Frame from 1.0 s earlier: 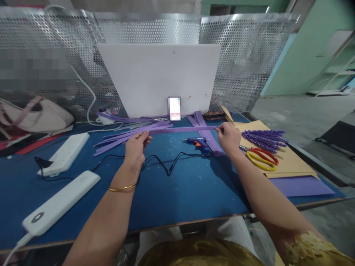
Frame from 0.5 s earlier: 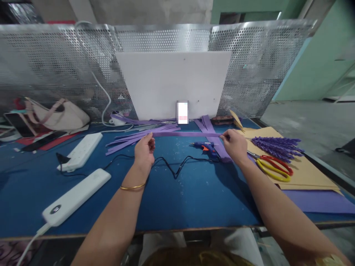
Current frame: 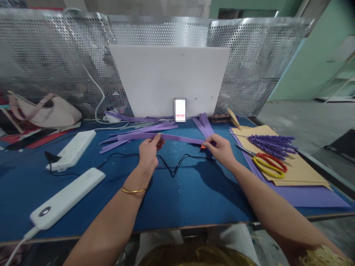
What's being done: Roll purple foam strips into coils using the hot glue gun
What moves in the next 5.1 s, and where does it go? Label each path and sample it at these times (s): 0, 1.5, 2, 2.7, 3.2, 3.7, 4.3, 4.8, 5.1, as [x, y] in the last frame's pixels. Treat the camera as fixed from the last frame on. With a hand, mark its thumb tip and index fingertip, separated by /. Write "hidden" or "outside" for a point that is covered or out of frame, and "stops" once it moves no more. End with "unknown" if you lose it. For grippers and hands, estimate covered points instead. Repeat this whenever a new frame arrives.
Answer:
purple foam strip: [165, 137] [171, 143] [172, 141] [169, 142] [175, 139] [172, 138] [178, 148] [177, 147] [175, 145]
blue hot glue gun: [204, 147] [204, 147] [204, 147] [204, 147] [204, 147] [204, 147] [205, 142] [214, 136] [197, 156]
left hand: [163, 132]/[161, 137] [190, 149]/[187, 150] [182, 142]/[178, 146] [189, 147]/[184, 149] [185, 145]/[181, 147] [180, 141]/[176, 144] [179, 141]/[177, 143] [179, 140]/[177, 143] [176, 139]/[175, 142]
right hand: [204, 142]/[207, 146] [192, 154]/[197, 158] [193, 154]/[198, 158] [194, 154]/[197, 158] [193, 157]/[187, 152] [190, 160]/[193, 162] [204, 144]/[207, 147] [202, 143]/[203, 142] [191, 162]/[194, 160]

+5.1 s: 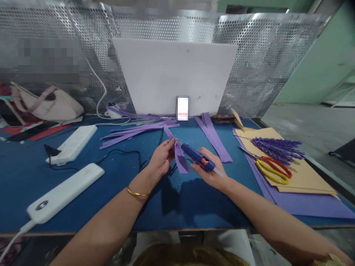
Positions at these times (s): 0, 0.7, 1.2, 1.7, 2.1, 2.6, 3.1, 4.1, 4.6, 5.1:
purple foam strip: [176, 144] [175, 145] [176, 145] [175, 143] [174, 143] [173, 142] [171, 141] [167, 138] [166, 137] [165, 136]
left hand: [177, 139]/[176, 141] [177, 138]/[175, 140] [177, 138]/[176, 140] [177, 138]/[176, 140] [177, 137]/[175, 140] [176, 137]/[173, 139] [172, 135]/[170, 136] [169, 132]/[166, 134] [168, 132]/[165, 134] [166, 130]/[164, 132]

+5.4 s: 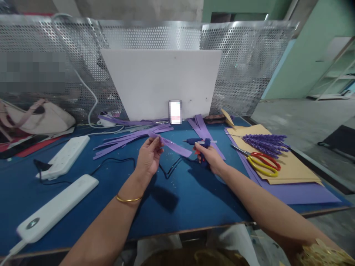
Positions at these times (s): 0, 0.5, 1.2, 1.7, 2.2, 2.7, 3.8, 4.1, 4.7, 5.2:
purple foam strip: [162, 140] [161, 143] [163, 149] [172, 152] [175, 154] [176, 156] stops
left hand: [162, 137]/[158, 138] [169, 143]/[165, 142] [178, 149]/[173, 148] [182, 151]/[177, 152] [180, 155]/[180, 158] [183, 158]/[183, 160] stops
right hand: [193, 144]/[193, 151] [201, 143]/[205, 135] [189, 152]/[191, 149] [193, 149]/[195, 151] [193, 152]/[191, 151] [191, 151]/[195, 152] [190, 152]/[195, 156] [189, 153]/[194, 156] [189, 153]/[192, 157] [187, 155]/[190, 159]

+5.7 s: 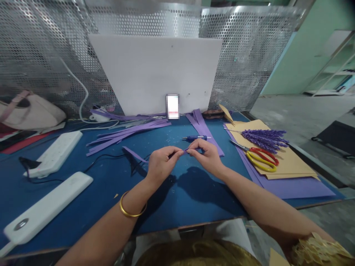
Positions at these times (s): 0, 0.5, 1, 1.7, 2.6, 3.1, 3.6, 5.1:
purple foam strip: [174, 154] [174, 153] [174, 155] [172, 149] [166, 150] [165, 152] stops
left hand: [182, 151]/[184, 154] [183, 152]/[183, 153] [183, 153]/[185, 154] [176, 148]/[178, 148] [177, 148]/[176, 150] [178, 150]/[179, 152] stops
right hand: [188, 149]/[190, 153] [189, 147]/[191, 152] [186, 150]/[190, 155] [194, 141]/[196, 145] [192, 142]/[194, 146] [190, 145]/[192, 149] [189, 148]/[191, 149] [187, 149]/[189, 152]

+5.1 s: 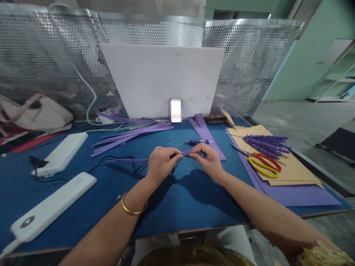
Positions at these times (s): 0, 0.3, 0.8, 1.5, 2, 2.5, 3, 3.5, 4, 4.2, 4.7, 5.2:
left hand: [183, 155]/[182, 156] [182, 153]/[182, 155] [179, 152]/[179, 152] [175, 150]/[176, 150] [176, 150]/[175, 148] [175, 150]/[175, 150] [176, 151]/[174, 151] [176, 150]/[178, 151] [180, 153]/[180, 152] [179, 153]/[181, 154] [180, 154]/[182, 153] [180, 155]/[180, 155]
right hand: [190, 153]/[192, 156] [192, 152]/[194, 155] [194, 149]/[196, 152] [196, 146]/[198, 149] [197, 145]/[199, 148] [196, 146]/[198, 149] [197, 146]/[198, 149] [196, 147]/[198, 149] [194, 149]/[196, 152] [192, 151]/[194, 154] [190, 153]/[191, 156] [189, 155]/[190, 158]

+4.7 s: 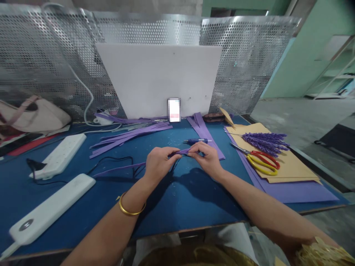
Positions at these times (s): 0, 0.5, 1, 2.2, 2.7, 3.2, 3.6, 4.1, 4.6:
purple foam strip: [165, 156] [165, 156] [165, 156] [167, 153] [165, 155] [164, 155] [164, 151] [170, 146] [170, 145]
left hand: [179, 154]/[181, 153] [178, 154]/[179, 155] [179, 154]/[178, 157] [175, 150]/[177, 152] [178, 153]/[179, 152] [177, 152]/[177, 155] [172, 149]/[172, 154] [168, 148]/[167, 153] [166, 147]/[163, 152]
right hand: [189, 152]/[190, 156] [187, 154]/[188, 157] [188, 153]/[189, 156] [195, 145]/[198, 143] [190, 150]/[191, 153] [194, 146]/[194, 150] [199, 142]/[199, 146] [203, 138]/[203, 142] [208, 136]/[208, 140]

